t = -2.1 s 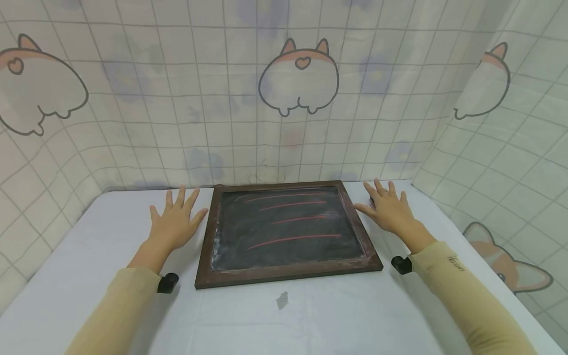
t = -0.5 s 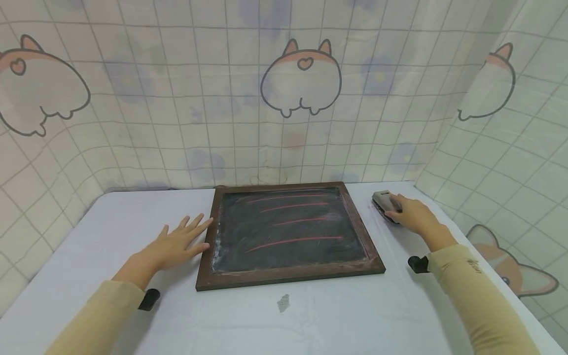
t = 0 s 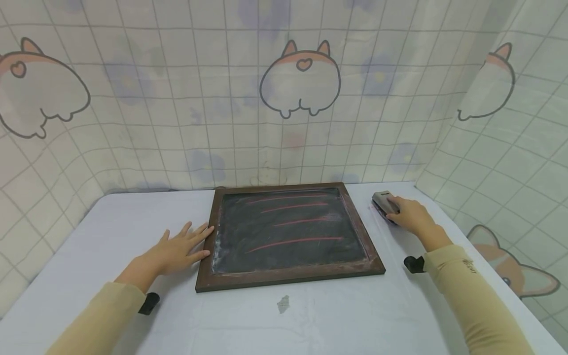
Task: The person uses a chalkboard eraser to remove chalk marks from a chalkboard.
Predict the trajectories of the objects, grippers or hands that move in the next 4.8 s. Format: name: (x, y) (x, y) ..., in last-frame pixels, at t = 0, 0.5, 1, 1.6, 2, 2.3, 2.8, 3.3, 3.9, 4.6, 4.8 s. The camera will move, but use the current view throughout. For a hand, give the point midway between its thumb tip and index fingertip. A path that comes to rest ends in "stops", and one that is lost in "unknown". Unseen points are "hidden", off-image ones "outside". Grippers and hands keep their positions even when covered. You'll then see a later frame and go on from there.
gray chalkboard eraser: (387, 205) (386, 204) (387, 198) (362, 205) (341, 226) (337, 230) (331, 230) (303, 233) (253, 244) (293, 233) (321, 231)
right hand: (383, 205) (383, 202) (385, 195) (362, 205) (342, 224) (340, 229) (334, 229) (306, 231) (260, 243) (300, 234) (325, 232)

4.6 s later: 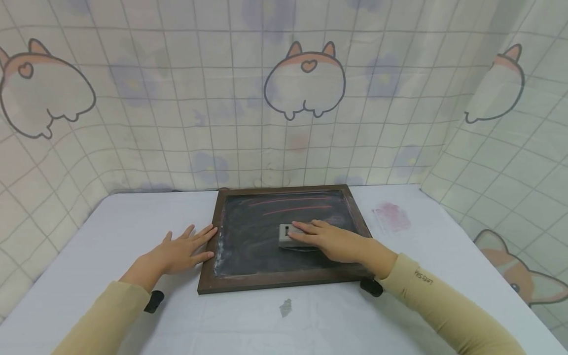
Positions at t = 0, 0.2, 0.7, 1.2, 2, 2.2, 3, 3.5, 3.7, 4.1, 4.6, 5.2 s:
gray chalkboard eraser: (296, 236) (325, 233) (314, 234) (238, 255) (334, 231) (338, 231) (252, 250) (318, 230) (344, 223) (336, 220) (276, 224) (279, 223)
right hand: (303, 237) (328, 234) (317, 235) (250, 254) (335, 232) (340, 231) (263, 248) (321, 231) (343, 223) (336, 218) (280, 223) (284, 221)

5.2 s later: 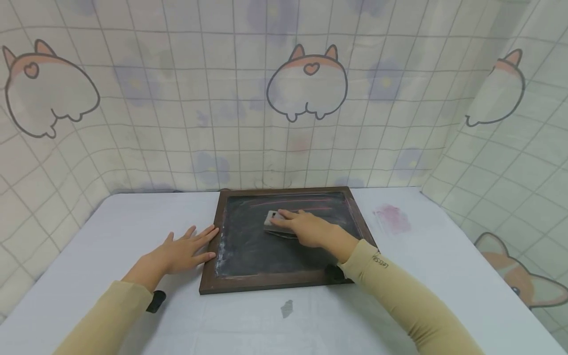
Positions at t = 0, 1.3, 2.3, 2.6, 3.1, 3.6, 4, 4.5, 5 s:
gray chalkboard eraser: (280, 224) (241, 248) (252, 234) (244, 242) (308, 215) (273, 228) (256, 242) (308, 218) (288, 224)
right hand: (286, 222) (249, 248) (257, 237) (252, 244) (305, 217) (275, 233) (262, 243) (309, 216) (290, 225)

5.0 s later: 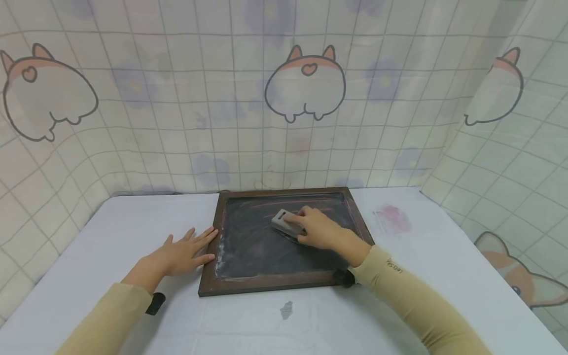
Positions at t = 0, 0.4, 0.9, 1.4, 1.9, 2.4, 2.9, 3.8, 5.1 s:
gray chalkboard eraser: (288, 225) (253, 244) (312, 218) (302, 216) (240, 248) (301, 220) (340, 208) (299, 209) (327, 207)
right hand: (289, 226) (260, 244) (313, 218) (302, 217) (247, 250) (303, 221) (337, 210) (297, 211) (328, 205)

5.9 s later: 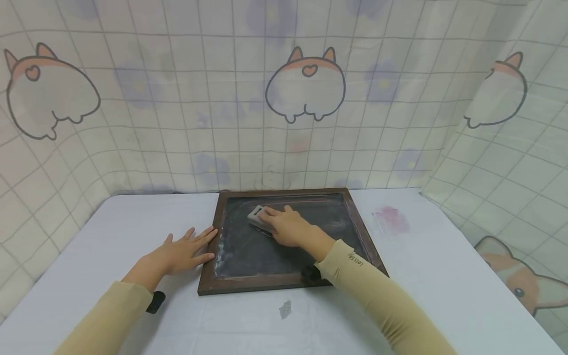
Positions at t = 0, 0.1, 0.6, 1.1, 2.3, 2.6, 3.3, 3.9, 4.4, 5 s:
gray chalkboard eraser: (262, 220) (252, 225) (289, 209) (333, 206) (265, 218) (295, 210) (303, 208) (244, 228) (282, 210) (331, 203)
right hand: (266, 220) (257, 224) (290, 209) (331, 205) (269, 218) (296, 209) (303, 208) (247, 228) (284, 211) (330, 202)

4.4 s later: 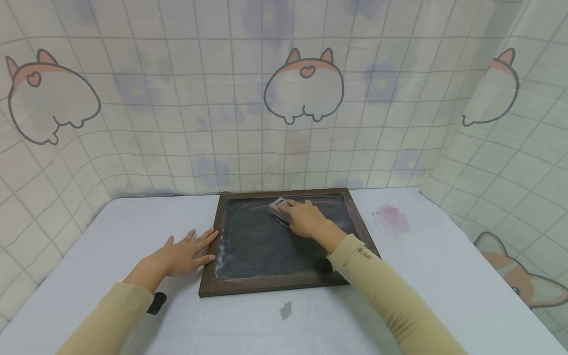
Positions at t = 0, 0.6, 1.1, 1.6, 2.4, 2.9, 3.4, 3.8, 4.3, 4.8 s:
gray chalkboard eraser: (282, 211) (331, 203) (332, 201) (317, 201) (294, 202) (277, 203) (252, 208) (247, 209) (295, 201) (337, 200)
right hand: (284, 212) (330, 202) (330, 200) (315, 200) (293, 202) (277, 205) (253, 211) (249, 210) (295, 200) (336, 198)

